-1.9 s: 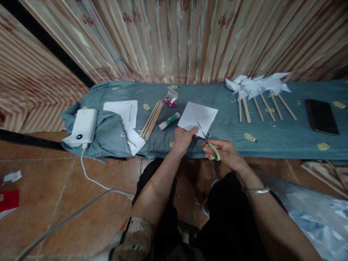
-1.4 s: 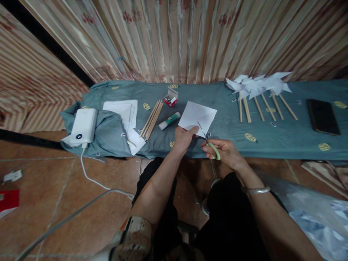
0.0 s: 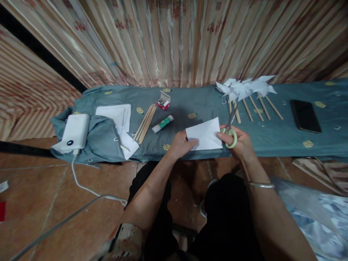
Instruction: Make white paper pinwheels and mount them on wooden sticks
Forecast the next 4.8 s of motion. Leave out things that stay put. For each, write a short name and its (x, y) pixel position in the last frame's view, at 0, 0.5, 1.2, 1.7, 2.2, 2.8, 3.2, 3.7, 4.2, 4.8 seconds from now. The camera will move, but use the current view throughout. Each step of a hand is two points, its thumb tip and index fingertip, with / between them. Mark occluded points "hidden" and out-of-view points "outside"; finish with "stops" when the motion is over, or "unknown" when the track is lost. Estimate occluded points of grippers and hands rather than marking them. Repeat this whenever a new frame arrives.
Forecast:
white paper square with diagonal slits: (204, 135) (205, 124) (189, 120) (190, 120) stops
green-handled scissors: (229, 127) (228, 128) (210, 146) (203, 154) stops
left hand: (197, 141)/(198, 139) (198, 127)/(198, 131) (184, 122)/(184, 122) (185, 122)/(185, 123) (188, 122)/(188, 124) stops
right hand: (216, 134)/(219, 130) (213, 131)/(220, 129) (207, 149)/(202, 149) (198, 159)/(195, 160) (198, 157)/(196, 159) stops

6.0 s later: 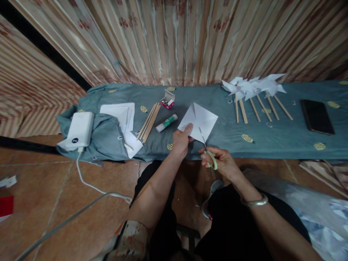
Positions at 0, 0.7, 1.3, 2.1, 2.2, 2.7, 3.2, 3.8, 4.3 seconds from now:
white paper square with diagonal slits: (198, 122) (199, 122) (198, 122) (207, 132) (208, 134) (212, 136) (215, 136) (222, 131) (214, 119)
green-handled scissors: (207, 149) (207, 148) (207, 149) (238, 134) (238, 132) (243, 131) (247, 128) (257, 126) (246, 125)
left hand: (195, 123)/(193, 126) (196, 124)/(194, 126) (193, 123)/(192, 125) (203, 130)/(199, 131) (205, 133)/(200, 132) (207, 139)/(204, 137) (205, 139)/(202, 140) (199, 134)/(196, 135) (217, 140)/(213, 139)
right hand: (200, 155)/(199, 155) (199, 157)/(200, 154) (199, 156)/(199, 155) (220, 137)/(224, 135) (221, 136)/(225, 134) (225, 136)/(230, 131) (229, 133)/(235, 128) (238, 129)/(245, 126) (229, 125)/(236, 123)

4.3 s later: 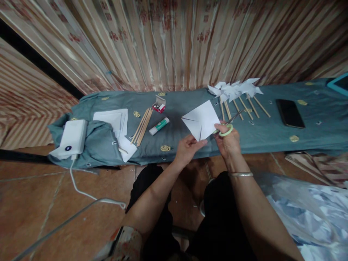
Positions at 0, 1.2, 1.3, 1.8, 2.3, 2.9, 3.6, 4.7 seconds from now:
white paper square with diagonal slits: (201, 120) (179, 121) (176, 121) (178, 119) (181, 121) (181, 121) (180, 121) (183, 123)
green-handled scissors: (229, 124) (194, 133) (194, 136) (194, 149) (194, 147) stops
left hand: (205, 139)/(202, 139) (181, 127)/(178, 126) (179, 126)/(176, 126) (180, 128)/(178, 128) (182, 129)/(180, 128) (183, 129)/(180, 130) (182, 129)/(179, 130) (184, 131)/(182, 133)
right hand: (214, 125)/(220, 123) (185, 135)/(188, 138) (188, 135)/(187, 140) (189, 153)/(188, 155) (190, 150)/(189, 154) (190, 151)/(189, 155) (188, 155)/(188, 154) (187, 153)/(189, 153)

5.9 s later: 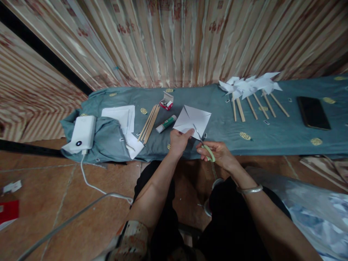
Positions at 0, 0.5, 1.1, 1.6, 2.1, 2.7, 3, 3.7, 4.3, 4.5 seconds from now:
white paper square with diagonal slits: (192, 122) (193, 122) (194, 120) (203, 127) (202, 127) (199, 129) stops
green-handled scissors: (203, 144) (204, 144) (220, 149) (231, 129) (226, 123) (225, 124) (225, 125) (227, 125) (229, 127) (229, 127)
green and white glue stick: (166, 123) (166, 123) (166, 123) (166, 123) (166, 123) (166, 123) (167, 123) (171, 123) (200, 134) (201, 134)
small white glue stick cap: (160, 128) (160, 128) (160, 128) (160, 128) (160, 128) (160, 128) (161, 129) (165, 129) (191, 144) (192, 144)
left hand: (194, 130)/(191, 132) (195, 129)/(192, 130) (197, 127)/(195, 128) (203, 134)/(200, 132) (195, 130)/(199, 126) (197, 136)/(200, 130) (172, 130)/(171, 119) (172, 128)/(170, 125) (204, 143)/(200, 142) (205, 145)/(201, 144)
right hand: (195, 151)/(198, 152) (195, 152)/(198, 152) (214, 155)/(218, 153) (233, 133)/(240, 127) (226, 127)/(232, 123) (227, 130)/(231, 124) (228, 131)/(229, 126) (231, 133)/(228, 129) (231, 133)/(230, 132) (227, 131)/(227, 129)

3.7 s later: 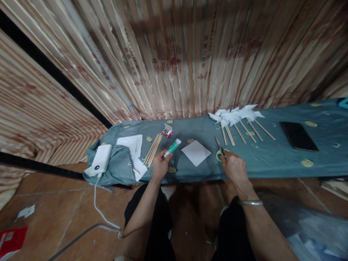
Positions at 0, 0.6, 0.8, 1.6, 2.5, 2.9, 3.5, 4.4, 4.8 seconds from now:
green and white glue stick: (172, 149) (191, 159) (191, 159) (209, 152) (216, 146) (206, 144) (201, 145) (199, 146) (199, 147)
small white glue stick cap: (166, 154) (183, 167) (183, 167) (172, 153) (172, 149) stops
left hand: (171, 153)/(171, 150) (192, 167)/(192, 165) (191, 168)/(192, 167) (173, 154)/(175, 148) (201, 169)/(201, 159) stops
right hand: (223, 156)/(221, 153) (223, 156)/(224, 155) (219, 155)/(219, 153) (212, 147)/(207, 151) (211, 145)/(213, 147) (199, 147)/(203, 148) (195, 148)/(201, 148) (193, 149)/(198, 149) (193, 150)/(199, 150)

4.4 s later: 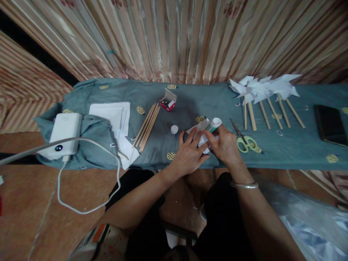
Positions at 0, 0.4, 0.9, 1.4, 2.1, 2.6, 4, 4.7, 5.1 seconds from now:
green and white glue stick: (212, 128) (212, 129) (214, 129) (216, 129) (217, 127) (216, 126) (212, 128) (228, 127) (239, 128)
left hand: (208, 157)/(209, 143) (208, 157)/(209, 143) (208, 157)/(209, 143) (208, 157)/(209, 143) (208, 157)/(209, 143) (208, 157)/(209, 143) (208, 157)/(209, 143) (208, 157)/(209, 144) (200, 144)/(200, 131)
right hand: (204, 131)/(208, 132) (204, 133)/(209, 133) (206, 133)/(211, 133) (207, 133)/(211, 133) (209, 131)/(213, 130) (207, 130)/(212, 130) (204, 132)/(208, 129) (221, 127)/(221, 130) (235, 126)/(233, 130)

